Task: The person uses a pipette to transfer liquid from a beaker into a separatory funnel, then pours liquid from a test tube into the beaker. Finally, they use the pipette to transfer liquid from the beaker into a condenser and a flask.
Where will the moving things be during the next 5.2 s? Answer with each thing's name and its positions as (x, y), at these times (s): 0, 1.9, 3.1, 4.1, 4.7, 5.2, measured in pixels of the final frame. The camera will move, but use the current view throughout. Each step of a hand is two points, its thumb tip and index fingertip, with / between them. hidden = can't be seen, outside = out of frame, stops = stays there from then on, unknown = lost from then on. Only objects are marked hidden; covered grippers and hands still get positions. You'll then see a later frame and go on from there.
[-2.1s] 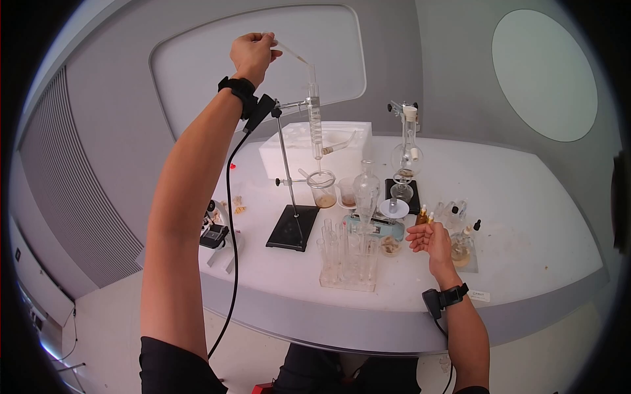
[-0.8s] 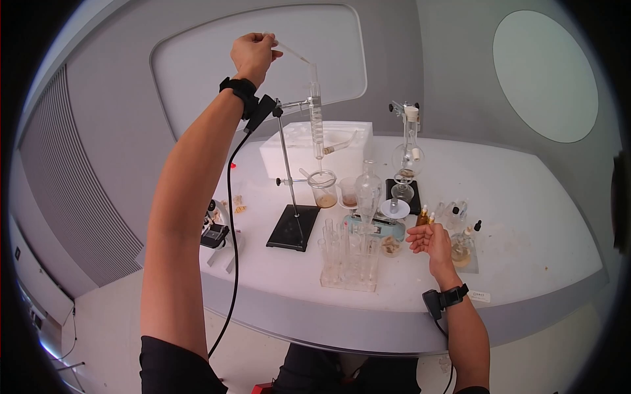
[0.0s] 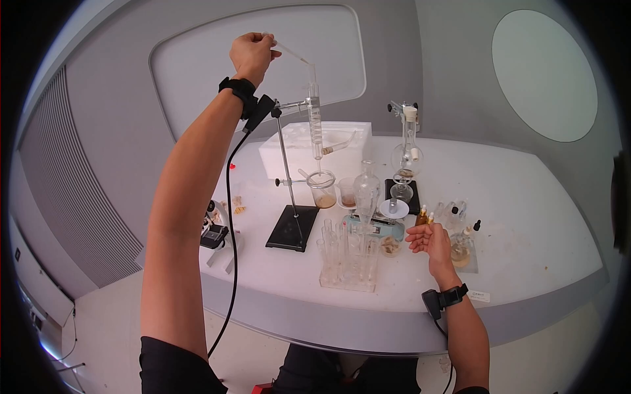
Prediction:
clear plastic dropper pipette: (290, 51) (290, 50) (281, 93) (340, 175) stops
left hand: (272, 35)/(271, 39) (272, 34)/(271, 38) (263, 83)/(264, 84) (340, 165)/(335, 164) stops

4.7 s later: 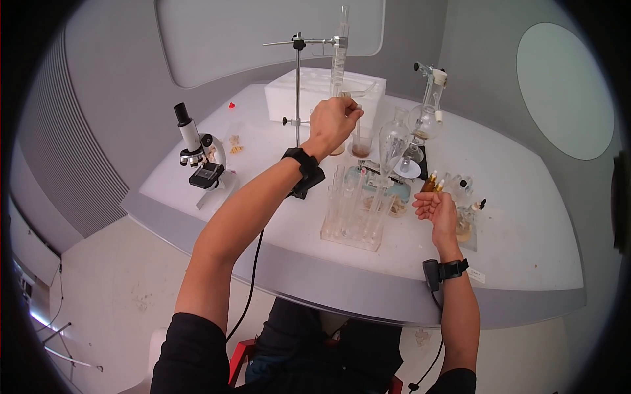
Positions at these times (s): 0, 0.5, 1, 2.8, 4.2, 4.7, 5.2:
clear plastic dropper pipette: (358, 122) (357, 124) (359, 124) (360, 123) (360, 123) (347, 113) (338, 119)
left hand: (360, 113)/(354, 112) (359, 112)/(353, 113) (361, 113)/(357, 113) (363, 114)/(356, 112) (363, 114)/(355, 112) (338, 95)/(332, 98) (319, 102)/(318, 107)

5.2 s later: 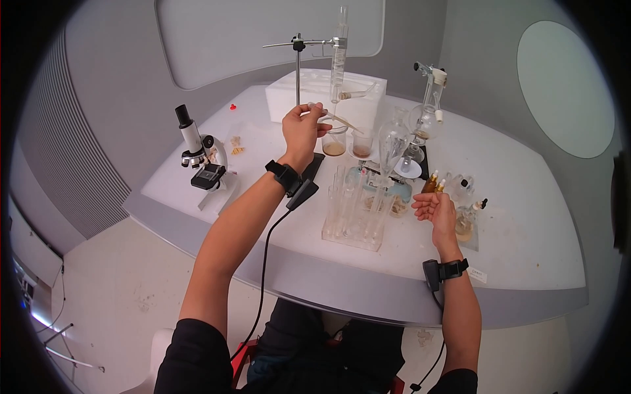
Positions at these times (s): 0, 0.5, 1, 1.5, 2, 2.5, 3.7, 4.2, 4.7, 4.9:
clear plastic dropper pipette: (338, 119) (337, 117) (327, 46) outside outside stops
left hand: (319, 103)/(318, 108) (317, 102)/(315, 108) (298, 29)/(297, 36) outside outside outside outside stops

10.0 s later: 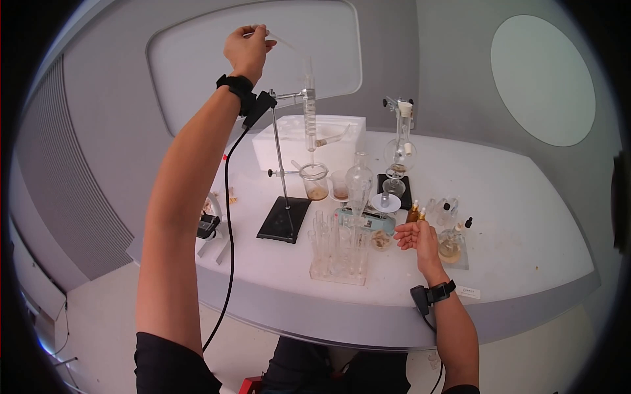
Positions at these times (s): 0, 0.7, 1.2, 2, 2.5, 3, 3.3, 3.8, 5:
clear plastic dropper pipette: (282, 41) (304, 149) (323, 170) (326, 174) (326, 174) (325, 176) (327, 175) (326, 174) hidden
left hand: (264, 26)/(260, 29) (284, 140)/(286, 139) (319, 158)/(317, 158) (322, 164)/(320, 163) stops

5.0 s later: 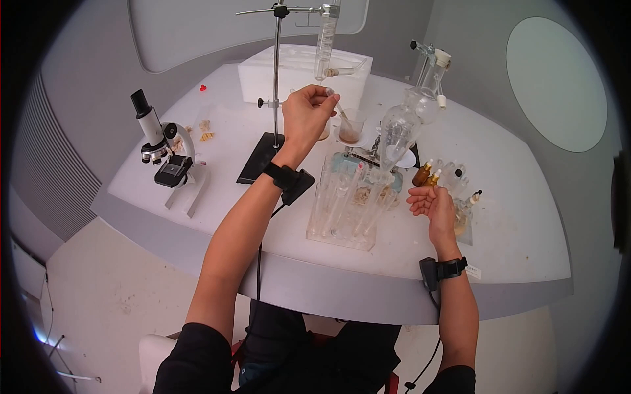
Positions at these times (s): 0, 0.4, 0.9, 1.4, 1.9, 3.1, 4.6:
clear plastic dropper pipette: hidden (340, 112) (340, 111) (330, 98) (327, 100) outside outside

